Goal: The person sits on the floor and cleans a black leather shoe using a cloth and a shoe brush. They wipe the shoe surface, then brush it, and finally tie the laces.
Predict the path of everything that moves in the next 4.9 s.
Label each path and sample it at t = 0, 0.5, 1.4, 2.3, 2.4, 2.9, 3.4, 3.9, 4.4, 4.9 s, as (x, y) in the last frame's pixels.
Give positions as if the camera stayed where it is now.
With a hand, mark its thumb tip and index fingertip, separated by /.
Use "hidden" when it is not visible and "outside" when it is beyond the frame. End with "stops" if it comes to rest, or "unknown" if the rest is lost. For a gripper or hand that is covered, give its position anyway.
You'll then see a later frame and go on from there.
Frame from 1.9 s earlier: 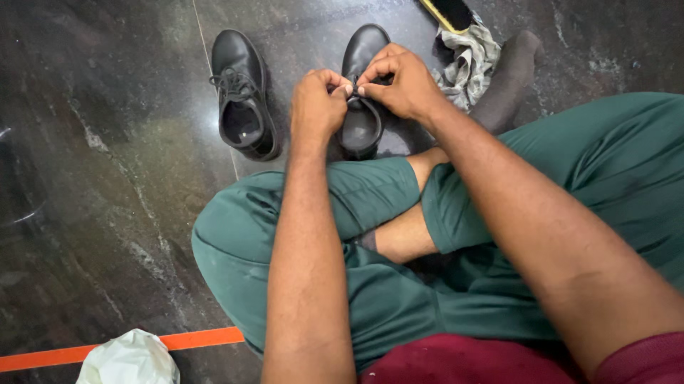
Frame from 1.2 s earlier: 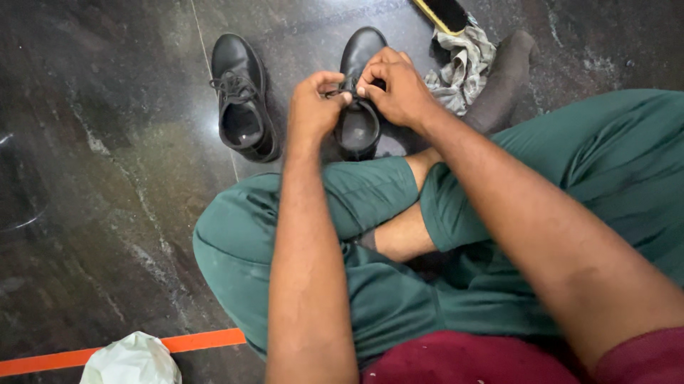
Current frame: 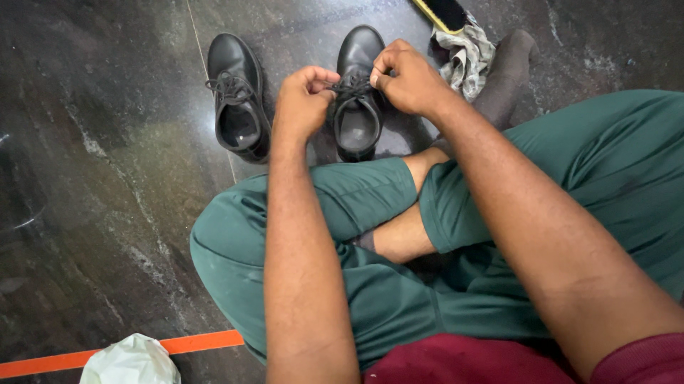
left hand: (331, 95)/(334, 81) (335, 89)/(333, 93) (340, 106)/(330, 89) (336, 106)/(335, 98) (335, 104)/(335, 95) (337, 110)/(328, 103) (336, 101)/(331, 93) (337, 91)/(330, 82) (336, 100)/(334, 91) (342, 99)/(340, 89)
right hand: (374, 80)/(378, 81) (379, 77)/(384, 78) (383, 77)/(377, 69) (369, 80)/(365, 72) (368, 82)/(364, 74) (352, 97)/(351, 87) (349, 91)/(345, 81) (347, 101)/(346, 87) (364, 90)/(359, 84) (360, 90)/(365, 77)

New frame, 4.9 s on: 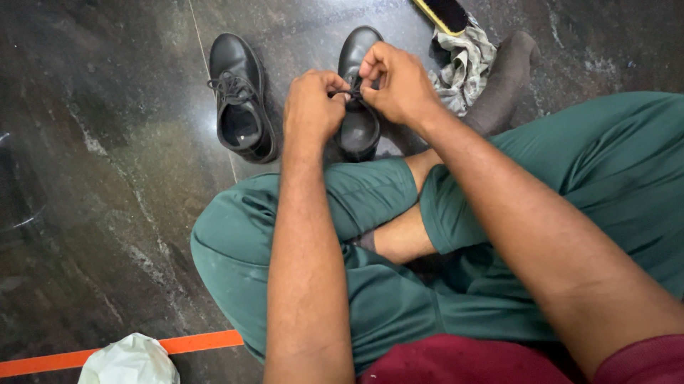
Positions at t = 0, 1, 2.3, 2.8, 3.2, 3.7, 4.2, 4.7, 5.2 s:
black leather shoe: (358, 95) (363, 95) (357, 85) (358, 85) (358, 87) (330, 47) (232, 57) (224, 152) (235, 167)
left hand: (345, 96)/(343, 86) (345, 95)/(347, 87) (340, 80)/(337, 74) (322, 93)/(316, 70) (351, 127)/(340, 128) (320, 97)/(319, 84) (238, 116)/(235, 100) (229, 187)/(229, 177) (241, 195)/(236, 188)
right hand: (363, 87)/(369, 73) (363, 91)/(371, 75) (365, 97)/(368, 76) (375, 92)/(381, 72) (372, 123)/(394, 111) (353, 81)/(363, 57) (276, 94)/(293, 64) (261, 170)/(272, 148) (278, 184)/(279, 158)

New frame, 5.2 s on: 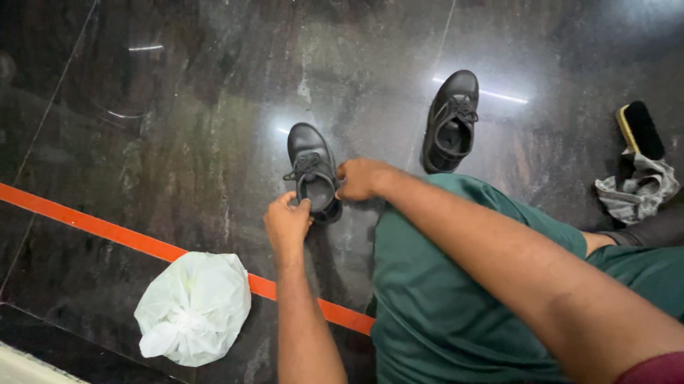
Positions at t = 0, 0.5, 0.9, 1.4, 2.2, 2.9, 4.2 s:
black leather shoe: (313, 173) (209, 219) stops
black leather shoe: (451, 122) (451, 122) (379, 126) (383, 119) (396, 101) (407, 105) (402, 113)
grey-white cloth: (637, 189) (637, 189) (637, 189) (637, 189) (491, 110) (413, 99) (408, 97)
left hand: (306, 201)/(300, 195) (337, 155)/(324, 140) (369, 152)/(355, 142) (379, 155)/(379, 147) (389, 140)/(390, 123) (403, 137)/(396, 130) (406, 146)/(402, 137)
right hand: (339, 197)/(341, 176) (382, 151)/(377, 138) (393, 160)/(379, 137) (409, 163)/(396, 148) (467, 141)/(469, 135) (423, 128)/(433, 104) (428, 120)/(410, 99)

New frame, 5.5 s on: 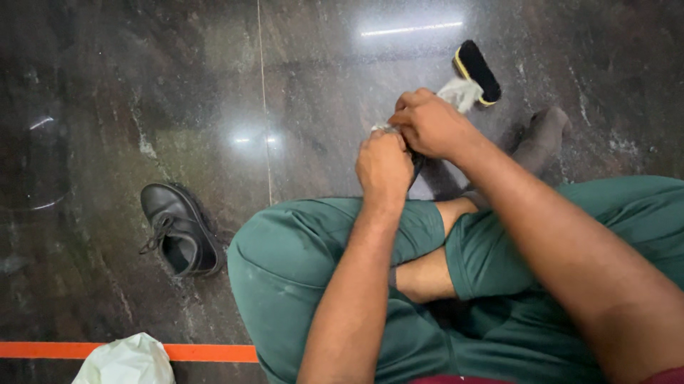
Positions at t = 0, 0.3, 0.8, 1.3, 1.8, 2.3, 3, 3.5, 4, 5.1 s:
black leather shoe: (413, 158) (410, 139) (407, 139) (402, 144) (394, 155) (388, 165) (412, 144) (409, 145) (401, 144) (402, 142)
grey-white cloth: (454, 98) (419, 95) (451, 94) (460, 90) (451, 89) (448, 94) (430, 89) (478, 84) (463, 92) (477, 101)
left hand: (401, 146)/(401, 145) (401, 150)/(398, 143) (417, 157)/(406, 149) (423, 164)/(414, 157) (425, 165)/(408, 150) (425, 168)/(411, 153) (417, 160)/(411, 159) stops
right hand: (408, 129)/(394, 122) (432, 94)/(417, 90) (425, 105)/(411, 98) (418, 109)/(406, 104) (404, 125)/(394, 122) (403, 138)/(393, 133) (439, 95)/(430, 82) (426, 109)/(419, 106) (413, 121)/(406, 122) (422, 106)/(410, 106)

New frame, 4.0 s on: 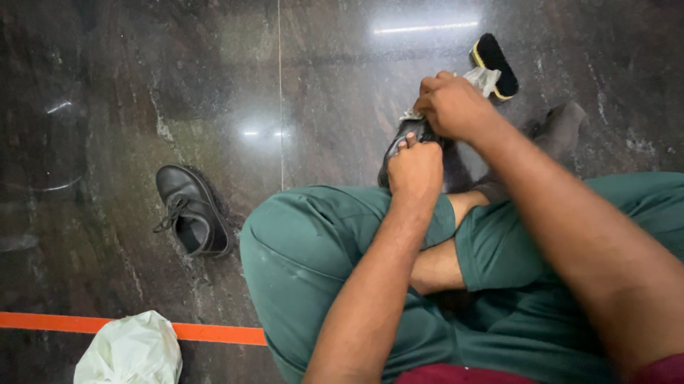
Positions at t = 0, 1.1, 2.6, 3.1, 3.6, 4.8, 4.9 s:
black leather shoe: (413, 134) (414, 132) (416, 127) (416, 125) (409, 122) (403, 120) (404, 121)
grey-white cloth: (477, 83) (490, 93) (420, 87) (425, 83) (428, 80) (436, 118) (435, 124)
left hand: (426, 151)/(424, 152) (427, 148)/(422, 147) (430, 143)/(402, 124) (429, 143)/(400, 121) (424, 135)/(395, 124) (417, 131)/(396, 130) (416, 130)/(397, 128)
right hand: (426, 111)/(418, 113) (435, 97)/(422, 97) (431, 89)/(427, 85) (433, 84)/(428, 78) (433, 84)/(430, 70) (426, 84)/(421, 71) (426, 86)/(420, 77)

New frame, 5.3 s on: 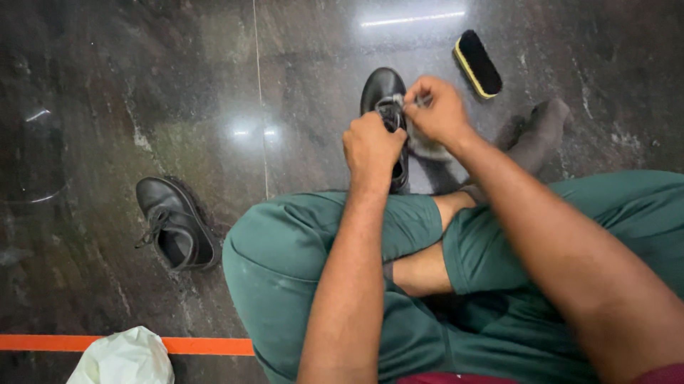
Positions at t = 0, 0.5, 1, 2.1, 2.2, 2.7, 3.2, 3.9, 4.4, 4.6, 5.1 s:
grey-white cloth: (421, 132) (409, 115) (414, 104) (400, 92) (395, 104) (391, 82) (393, 77) (404, 100) (394, 87) (396, 106) (405, 137)
left hand: (402, 132)/(380, 129) (397, 131)/(376, 125) (401, 131)/(381, 124) (379, 116)/(364, 102) stops
right hand: (407, 107)/(411, 102) (409, 108)/(405, 97) (409, 88)/(408, 78) (401, 97)/(396, 72) (401, 124)/(392, 90) (402, 96)/(392, 76) (405, 86)/(400, 67) (406, 112)/(405, 96) (402, 103)/(399, 88) (402, 126)/(399, 111) (403, 137)/(400, 123)

